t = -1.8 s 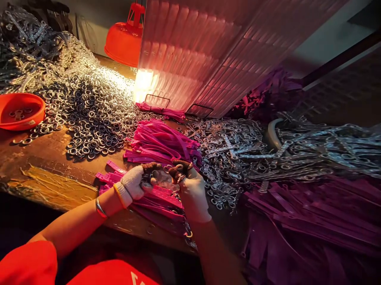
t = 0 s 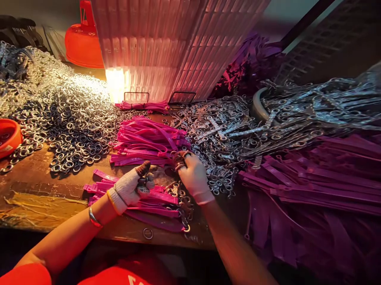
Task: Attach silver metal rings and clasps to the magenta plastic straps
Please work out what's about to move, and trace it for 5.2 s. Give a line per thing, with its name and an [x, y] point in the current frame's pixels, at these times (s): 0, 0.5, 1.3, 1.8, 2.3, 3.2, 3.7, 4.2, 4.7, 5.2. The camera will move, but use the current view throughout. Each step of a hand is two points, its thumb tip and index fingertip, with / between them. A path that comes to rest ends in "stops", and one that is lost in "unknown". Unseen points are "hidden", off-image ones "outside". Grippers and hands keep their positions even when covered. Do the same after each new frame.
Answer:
magenta plastic strap: [156, 148] [156, 143] [140, 260] [147, 243] [148, 266] [153, 268] outside [124, 218] [133, 209] [133, 209]
silver metal ring: [148, 234] [148, 234] [148, 234] [148, 234] [148, 234] [148, 234] [148, 234] [148, 234] [150, 230] [154, 223]
silver metal ring: [177, 161] [166, 165] [154, 215] hidden hidden hidden hidden [189, 227] [186, 214] [186, 214]
handful of silver rings: [143, 186] [144, 181] hidden hidden hidden hidden hidden hidden [128, 247] [136, 247]
handful of silver clasps: [179, 165] [174, 176] [165, 235] [156, 242] [160, 257] [167, 284] [182, 266] [199, 247] hidden hidden
handful of silver clasps: hidden hidden hidden hidden hidden hidden hidden hidden [218, 182] [207, 197]
left hand: [152, 164]/[155, 169] [154, 166]/[158, 165] [154, 216]/[143, 228] [152, 236]/[143, 244] [156, 264]/[146, 277] [161, 276]/outside outside [96, 194]/[107, 190] [145, 227]/[145, 236] [143, 240]/[143, 241]
right hand: [176, 161]/[172, 159] [170, 167]/[166, 171] [169, 226]/[160, 229] [163, 238]/[161, 250] [161, 256]/[162, 269] [167, 274]/[156, 256] outside/[163, 283] [185, 232]/[189, 227] [214, 183]/[213, 178] [199, 173]/[200, 170]

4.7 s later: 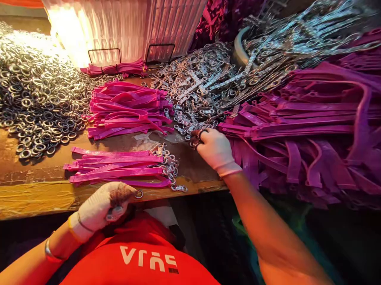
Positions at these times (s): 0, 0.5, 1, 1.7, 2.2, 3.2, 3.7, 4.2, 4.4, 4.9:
magenta plastic strap: hidden hidden hidden hidden [132, 119] [107, 161] [123, 186] [134, 186] [134, 189] [132, 195]
silver metal ring: [138, 193] [140, 187] [143, 180] [150, 178] [153, 142] [142, 142] [135, 143] [142, 146] [143, 147] [143, 150]
handful of silver rings: [116, 211] [122, 209] [129, 206] [131, 201] [115, 177] [91, 143] [113, 157] hidden hidden hidden
handful of silver clasps: [196, 138] [187, 152] [173, 172] [159, 195] [160, 154] [132, 204] [147, 154] hidden hidden hidden
left hand: [130, 191]/[132, 199] [133, 203]/[134, 204] [147, 183]/[140, 189] [151, 179]/[142, 194] [134, 119]/[136, 120] [100, 120]/[100, 124] [130, 135]/[128, 147] [142, 153]/[137, 160] [141, 154]/[139, 160] [140, 157]/[140, 164]
right hand: [193, 139]/[193, 135] [180, 134]/[180, 132] [175, 159]/[161, 151] [151, 185]/[160, 193] [158, 145]/[149, 141] [127, 202]/[117, 198] [150, 148]/[138, 146] [156, 153]/[149, 153] [158, 153]/[150, 152] [153, 160]/[150, 157]

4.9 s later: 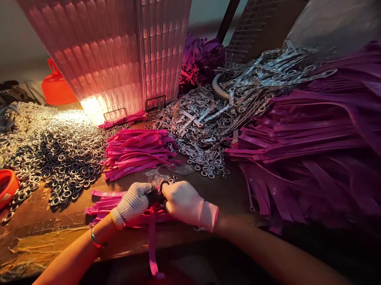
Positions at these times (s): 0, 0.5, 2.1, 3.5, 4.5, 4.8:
magenta plastic strap: [152, 240] [131, 192] hidden hidden hidden hidden
magenta plastic strap: hidden hidden hidden [133, 171] [144, 176] [147, 175]
silver metal ring: [157, 187] [171, 189] hidden hidden hidden hidden
left hand: [155, 195]/[155, 203] [124, 190]/[127, 192] [160, 188]/[157, 199] [165, 201]/[171, 182] [151, 191]/[144, 205] [153, 195]/[148, 205]
right hand: [168, 197]/[165, 194] [173, 194]/[175, 191] [172, 199]/[162, 197] unknown

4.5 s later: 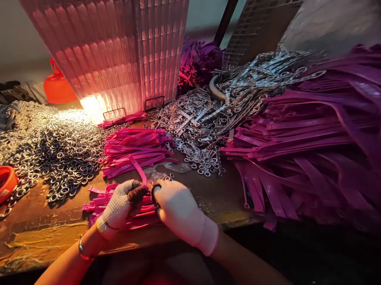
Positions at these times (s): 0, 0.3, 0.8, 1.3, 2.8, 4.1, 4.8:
magenta plastic strap: [139, 171] [143, 171] [134, 171] [129, 186] [112, 187] hidden hidden
handful of silver clasps: hidden hidden hidden hidden [165, 204] [176, 182] [167, 189]
left hand: [146, 186]/[139, 200] [148, 190]/[144, 200] [148, 198]/[149, 205] [133, 197]/[138, 199] [155, 190]/[156, 200] [158, 156]/[160, 155] [148, 174]/[144, 185]
right hand: [163, 198]/[156, 198] [161, 193]/[159, 198] [162, 201]/[158, 193] [161, 201]/[164, 198] [167, 197]/[163, 201] [170, 177]/[162, 172] [162, 187]/[159, 188]

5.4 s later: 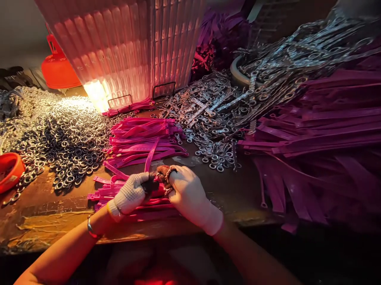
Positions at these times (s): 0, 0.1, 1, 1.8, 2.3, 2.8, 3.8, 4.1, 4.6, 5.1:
magenta plastic strap: [150, 157] [150, 154] [142, 174] hidden hidden hidden hidden hidden hidden hidden
magenta plastic strap: hidden hidden hidden hidden hidden hidden [151, 151] [145, 157] [156, 182] [150, 217]
handful of silver rings: hidden hidden hidden [150, 186] hidden hidden hidden hidden [136, 190] [130, 196]
handful of silver clasps: [167, 187] [170, 186] [190, 178] [179, 175] [176, 188] [173, 192] [183, 173] [185, 182] [192, 206] [198, 240]
left hand: [158, 182]/[159, 188] [157, 180]/[157, 188] [124, 168]/[127, 165] [159, 182]/[165, 173] [169, 175]/[162, 175] [165, 180]/[158, 188] [162, 161]/[160, 165] [127, 182]/[133, 181] [144, 170]/[148, 171] [147, 178]/[151, 175]
right hand: [169, 182]/[161, 179] [169, 185]/[160, 178] [183, 167]/[184, 166] [171, 168]/[161, 162] [168, 176]/[166, 169] [162, 183]/[151, 176] [181, 166]/[176, 167] [175, 162]/[173, 159] [176, 188]/[177, 195] [180, 233]/[171, 236]

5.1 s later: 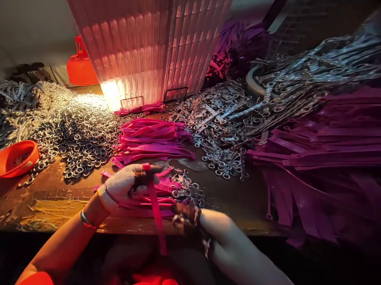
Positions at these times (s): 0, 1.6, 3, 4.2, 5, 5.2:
magenta plastic strap: [155, 210] [160, 222] hidden hidden hidden hidden
handful of silver rings: [137, 188] hidden [150, 178] hidden hidden hidden
handful of silver clasps: [199, 236] [176, 206] hidden hidden hidden hidden
left hand: [155, 174]/[159, 172] [167, 198]/[164, 208] [164, 169]/[168, 164] [168, 179]/[164, 176] [189, 150]/[190, 150] unknown
right hand: [182, 227]/[174, 230] [182, 202]/[172, 197] unknown

